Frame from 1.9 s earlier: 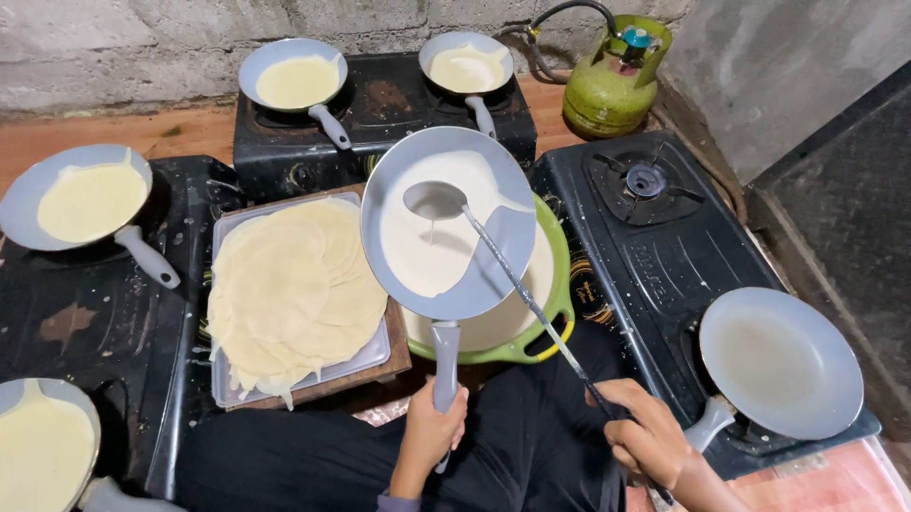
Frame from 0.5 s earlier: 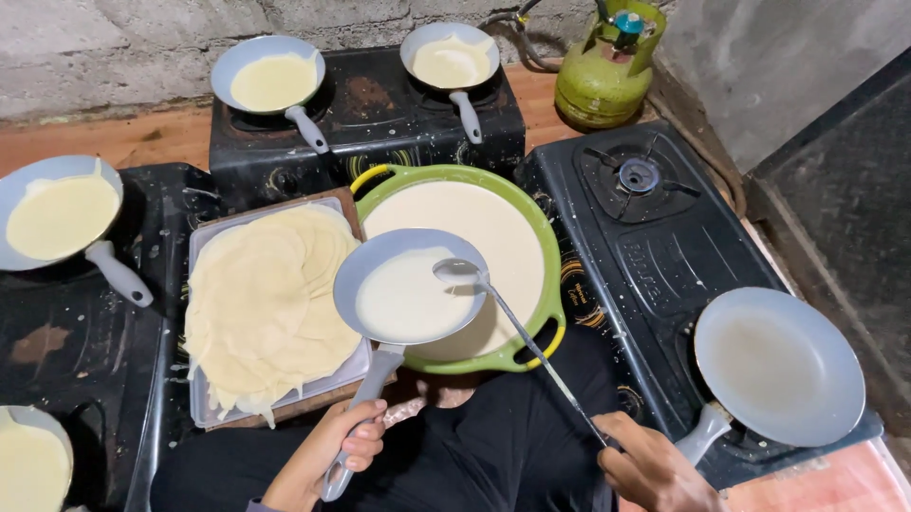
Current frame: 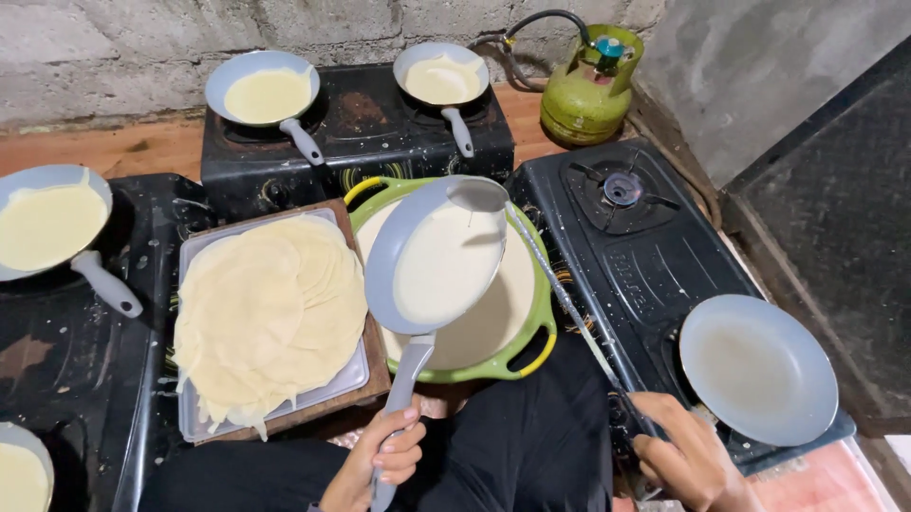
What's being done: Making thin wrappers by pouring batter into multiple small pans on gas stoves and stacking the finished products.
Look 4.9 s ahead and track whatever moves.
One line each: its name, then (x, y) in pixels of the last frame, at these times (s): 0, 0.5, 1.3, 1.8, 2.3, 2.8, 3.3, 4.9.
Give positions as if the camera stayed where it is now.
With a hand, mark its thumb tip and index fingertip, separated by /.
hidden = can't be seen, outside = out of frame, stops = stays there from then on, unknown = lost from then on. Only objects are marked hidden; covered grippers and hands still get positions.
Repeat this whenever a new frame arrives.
small grey frying pan: (434, 259) (447, 237) (450, 214) (437, 222) (410, 258) (374, 318) (499, 209) (629, 174)
long metal ladle with black handle: (561, 296) (561, 274) (545, 290) (540, 295) (536, 343) (546, 347) (528, 352) (469, 359)
left hand: (418, 411)/(401, 426) (439, 433)/(420, 447) (458, 436)/(435, 446) (431, 414)/(413, 430) (387, 432)/(379, 449) (330, 467)/(319, 488) (485, 350)/(467, 354) (701, 455)/(680, 470)
right hand: (641, 458)/(646, 455) (643, 452)/(650, 476) (634, 468)/(657, 509) (665, 444)/(654, 488) (632, 439)/(624, 482) (619, 433)/(613, 450) (574, 418)/(561, 424) (502, 464)/(499, 477)

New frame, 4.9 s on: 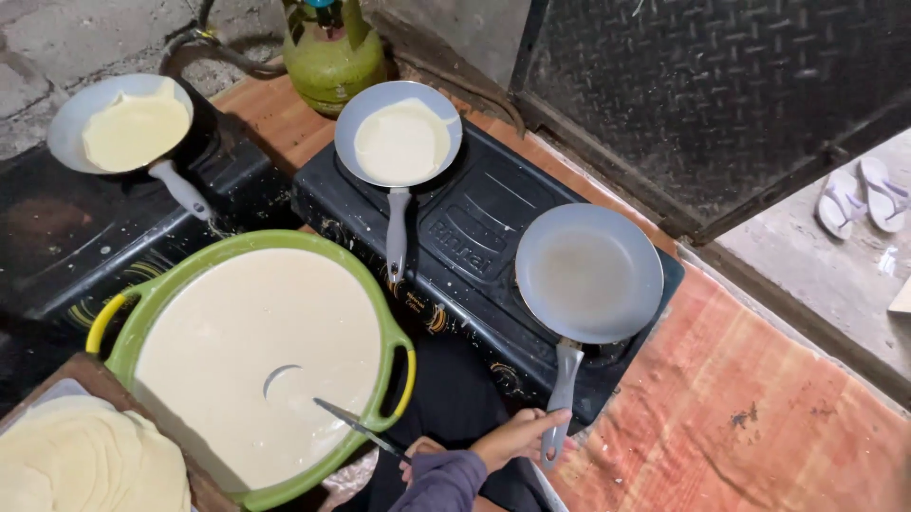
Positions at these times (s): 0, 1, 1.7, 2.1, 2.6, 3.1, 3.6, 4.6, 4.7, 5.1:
small grey frying pan: (588, 279) (155, 429) (129, 492) (195, 458) (196, 449) (170, 434) (151, 430) (164, 496) (173, 499) (199, 486)
long metal ladle with black handle: (347, 418) (347, 451) (360, 399) (299, 413) (234, 474) outside outside outside outside (296, 499)
left hand: (568, 410)/(561, 430) outside outside outside outside outside outside outside outside outside
right hand: (431, 497)/outside (403, 462)/(407, 486) (420, 368)/(417, 392) (370, 380)/(368, 410) outside outside outside outside outside outside

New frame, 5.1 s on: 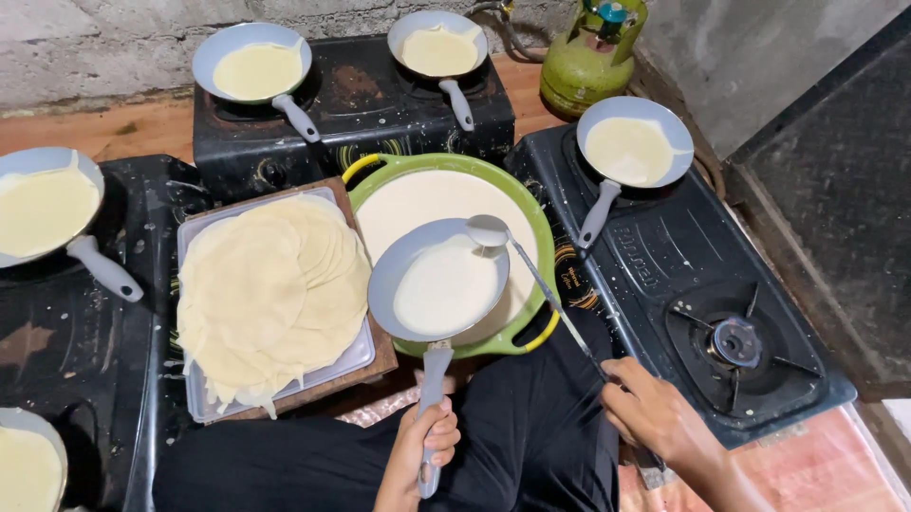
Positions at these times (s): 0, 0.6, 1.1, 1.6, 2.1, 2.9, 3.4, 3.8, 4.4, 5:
small grey frying pan: (438, 283) (452, 262) (450, 249) (446, 256) (444, 293) (441, 297) (451, 261) (446, 235) (455, 221) (442, 214)
long metal ladle with black handle: (555, 306) (559, 290) (555, 284) (541, 292) (514, 310) (502, 315) (509, 299) (511, 282) (510, 285) (499, 299)
left hand: (451, 401)/(438, 417) (467, 412)/(453, 422) (470, 415)/(454, 425) (468, 410)/(454, 425) (462, 406)/(447, 427) (463, 413)/(457, 426) (471, 414)/(459, 425) (480, 421)/(466, 432) (491, 433)/(480, 439) (487, 427)/(472, 435)
right hand: (609, 407)/(616, 407) (621, 407)/(627, 411) (619, 410)/(629, 411) (610, 405)/(619, 413) (582, 399)/(590, 417) (564, 393)/(572, 412) (574, 396)/(580, 411) (580, 407)/(587, 425) (579, 431)/(590, 450) (607, 460)/(597, 489)

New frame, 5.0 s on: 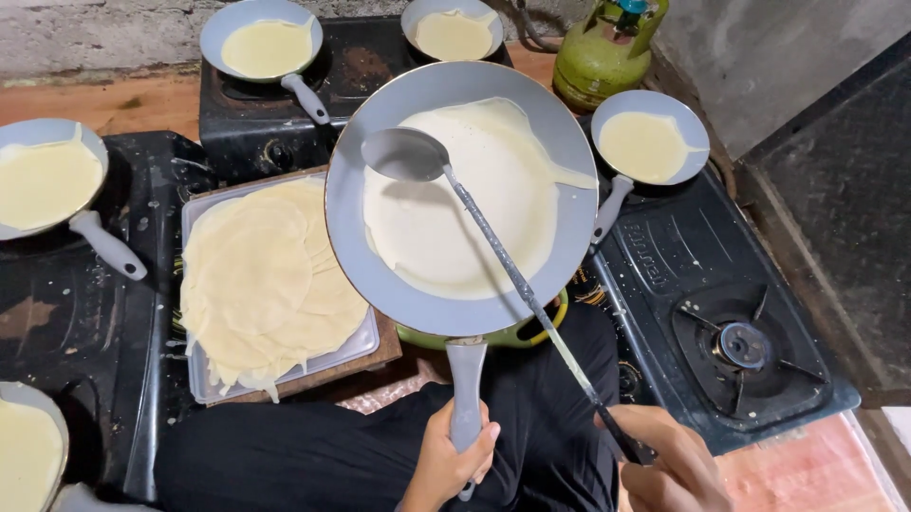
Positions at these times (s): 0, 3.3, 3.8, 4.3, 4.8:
small grey frying pan: (461, 205) (777, 356) (779, 357) (750, 348) (750, 348)
long metal ladle with black handle: (527, 296) hidden (557, 326) (525, 333) (460, 276)
left hand: (500, 423)/(484, 430) (715, 413)/(704, 411) (649, 423)/(637, 418) unknown

